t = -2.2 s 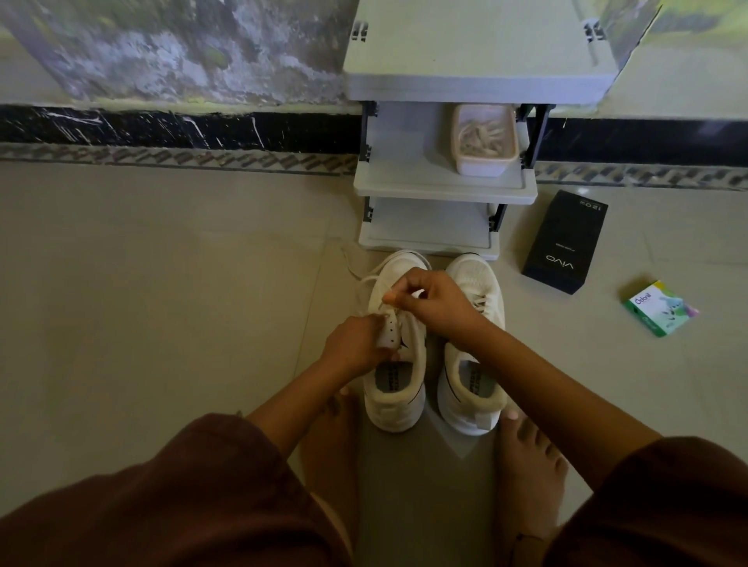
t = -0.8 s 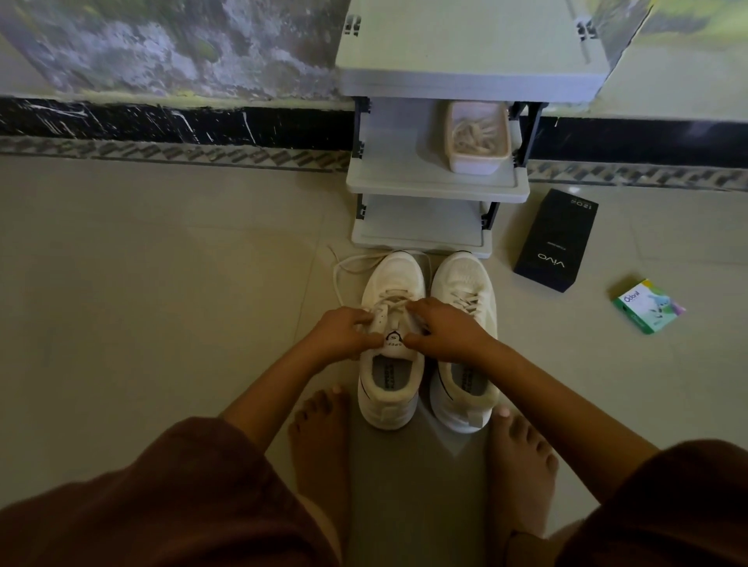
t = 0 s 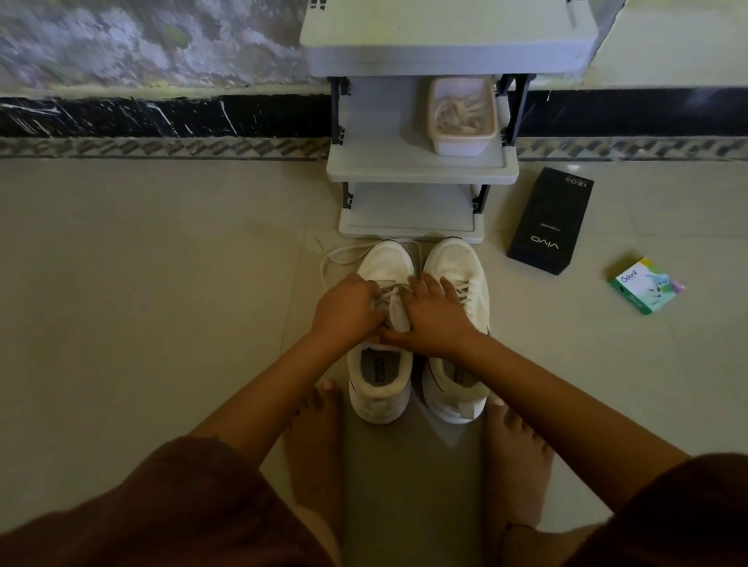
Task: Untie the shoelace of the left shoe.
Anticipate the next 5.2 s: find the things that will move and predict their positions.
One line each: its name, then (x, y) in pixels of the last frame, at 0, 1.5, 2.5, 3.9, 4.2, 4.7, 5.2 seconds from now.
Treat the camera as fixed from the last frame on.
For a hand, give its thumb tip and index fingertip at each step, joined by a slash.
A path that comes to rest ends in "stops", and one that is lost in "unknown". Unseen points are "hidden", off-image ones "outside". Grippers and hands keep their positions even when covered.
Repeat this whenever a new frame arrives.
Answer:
left hand: (383, 307)/(379, 290) (382, 297)/(378, 305) (386, 307)/(388, 295) (388, 274)/(391, 270) (373, 295)/(371, 294) (385, 305)/(386, 299) (383, 301)/(381, 292)
right hand: (374, 331)/(398, 278) (368, 347)/(392, 291) (376, 343)/(397, 292) stops

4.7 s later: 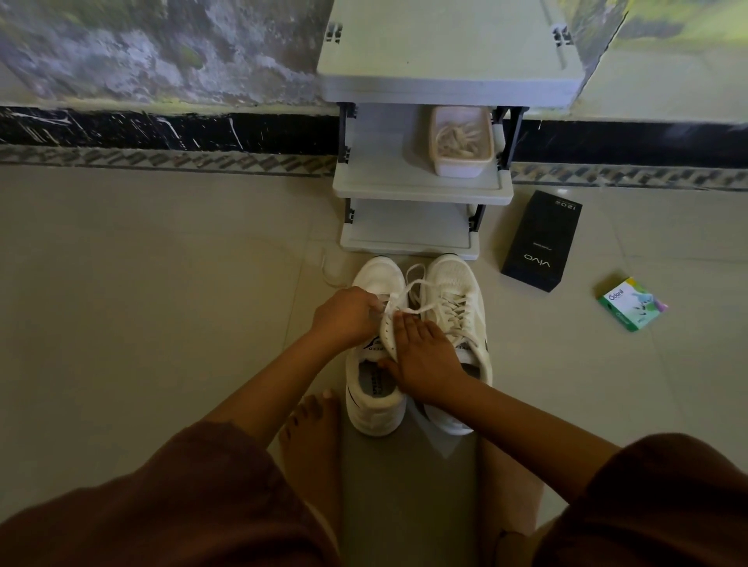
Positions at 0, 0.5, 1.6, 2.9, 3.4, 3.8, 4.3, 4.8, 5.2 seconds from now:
white shoelace: (394, 303) (391, 301) (393, 292) (393, 303) (386, 303) (385, 302) (385, 292) (371, 310) (365, 309)
left hand: (385, 317)/(386, 311) (384, 312)/(381, 303) (397, 292)/(396, 291) (375, 317)/(364, 299) (385, 334)/(380, 292) (373, 317)/(370, 311) (380, 312)/(371, 256) (382, 361)/(373, 307) (388, 361)/(374, 312)
right hand: (376, 354)/(396, 305) (375, 354)/(395, 306) (377, 354)/(398, 306) (377, 357)/(397, 308) (377, 355)/(398, 310) (377, 356)/(396, 310) (376, 351)/(393, 306) (375, 326)/(378, 298) (364, 318)/(363, 313)

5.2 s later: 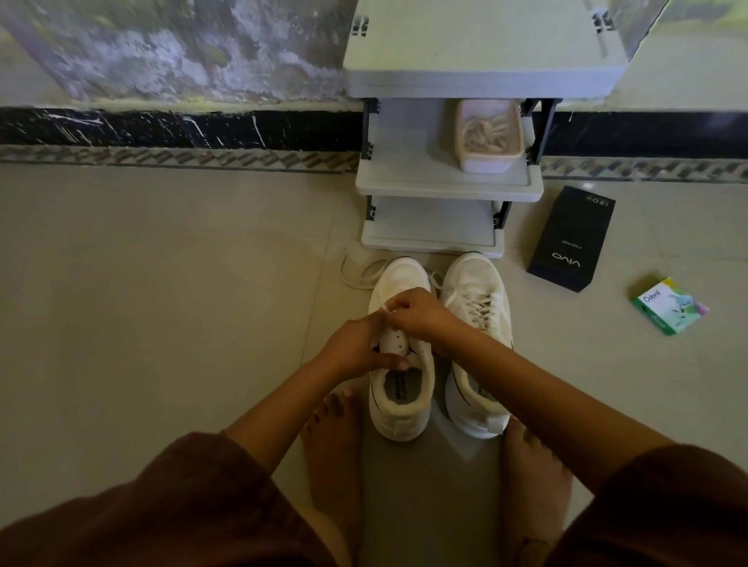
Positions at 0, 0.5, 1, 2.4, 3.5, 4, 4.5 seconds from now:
left hand: (409, 361)/(395, 311) (411, 362)/(386, 318) (412, 363)/(387, 326) (411, 360)/(386, 322) (414, 361)/(388, 322) (417, 359)/(384, 331) (413, 360)/(382, 326)
right hand: (386, 317)/(384, 311) (387, 303)/(386, 308) (404, 316)/(408, 301) (410, 312)/(411, 308) (413, 324)/(410, 303) (401, 308)/(400, 291) (408, 308)/(409, 298)

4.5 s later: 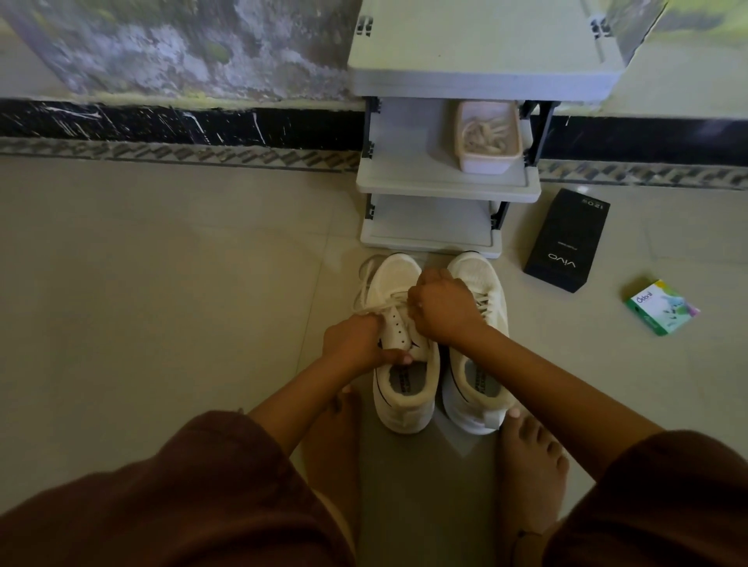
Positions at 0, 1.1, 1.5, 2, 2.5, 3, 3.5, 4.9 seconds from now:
left hand: (412, 357)/(381, 323) (399, 351)/(382, 298) (408, 358)/(391, 302) stops
right hand: (408, 305)/(408, 296) (393, 307)/(402, 291) (395, 296)/(397, 295) (388, 257)/(386, 270) (409, 313)/(409, 298) (405, 318)/(405, 300) (382, 283)/(383, 277) (403, 313)/(407, 296)

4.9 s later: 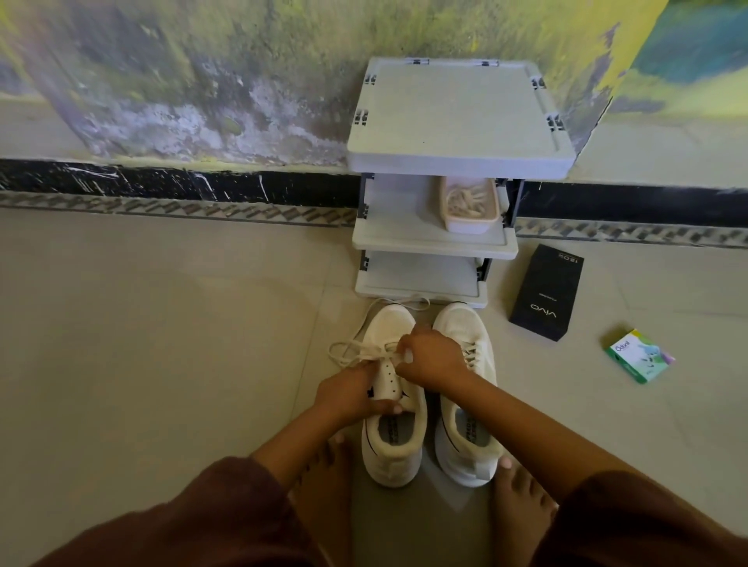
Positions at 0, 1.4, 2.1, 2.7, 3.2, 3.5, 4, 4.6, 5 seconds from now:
right hand: (395, 361)/(399, 345) (394, 356)/(396, 344) (375, 321)/(378, 328) (405, 355)/(404, 346) (402, 348)/(402, 352) (403, 347)/(401, 353) (411, 370)/(422, 368) (412, 372)/(406, 346) (402, 341)/(403, 335)

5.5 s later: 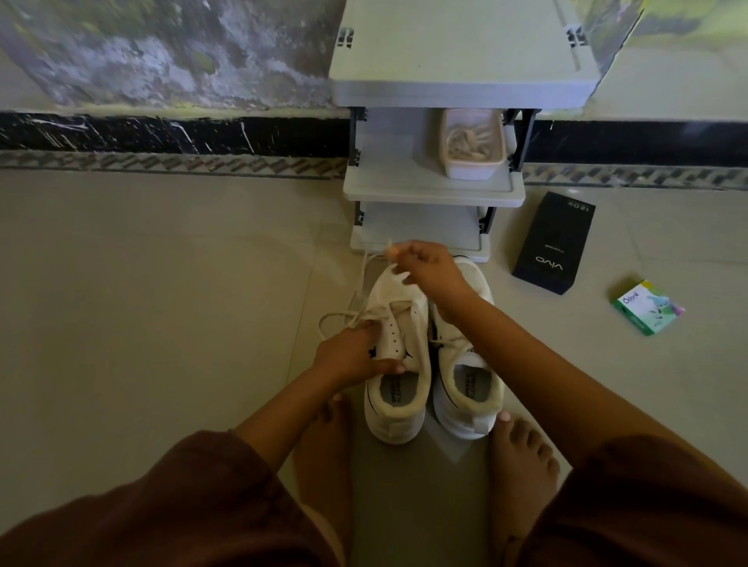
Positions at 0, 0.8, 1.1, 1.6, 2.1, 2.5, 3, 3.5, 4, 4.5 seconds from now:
white shoelace: (373, 298) (399, 304) (396, 303) (403, 290) (396, 306) (401, 300) (401, 302) (400, 312) (401, 317) (409, 294)
left hand: (405, 363)/(381, 316) (397, 309)/(390, 303) (394, 316)/(392, 313) (418, 284)/(420, 284) (397, 313)/(387, 308) (413, 305)/(412, 301) (403, 304)/(400, 307) (387, 304)/(385, 311) (381, 320)/(388, 307) (415, 302)/(420, 292)
right hand: (390, 250)/(382, 255) (384, 355)/(414, 301) (381, 357)/(413, 301) stops

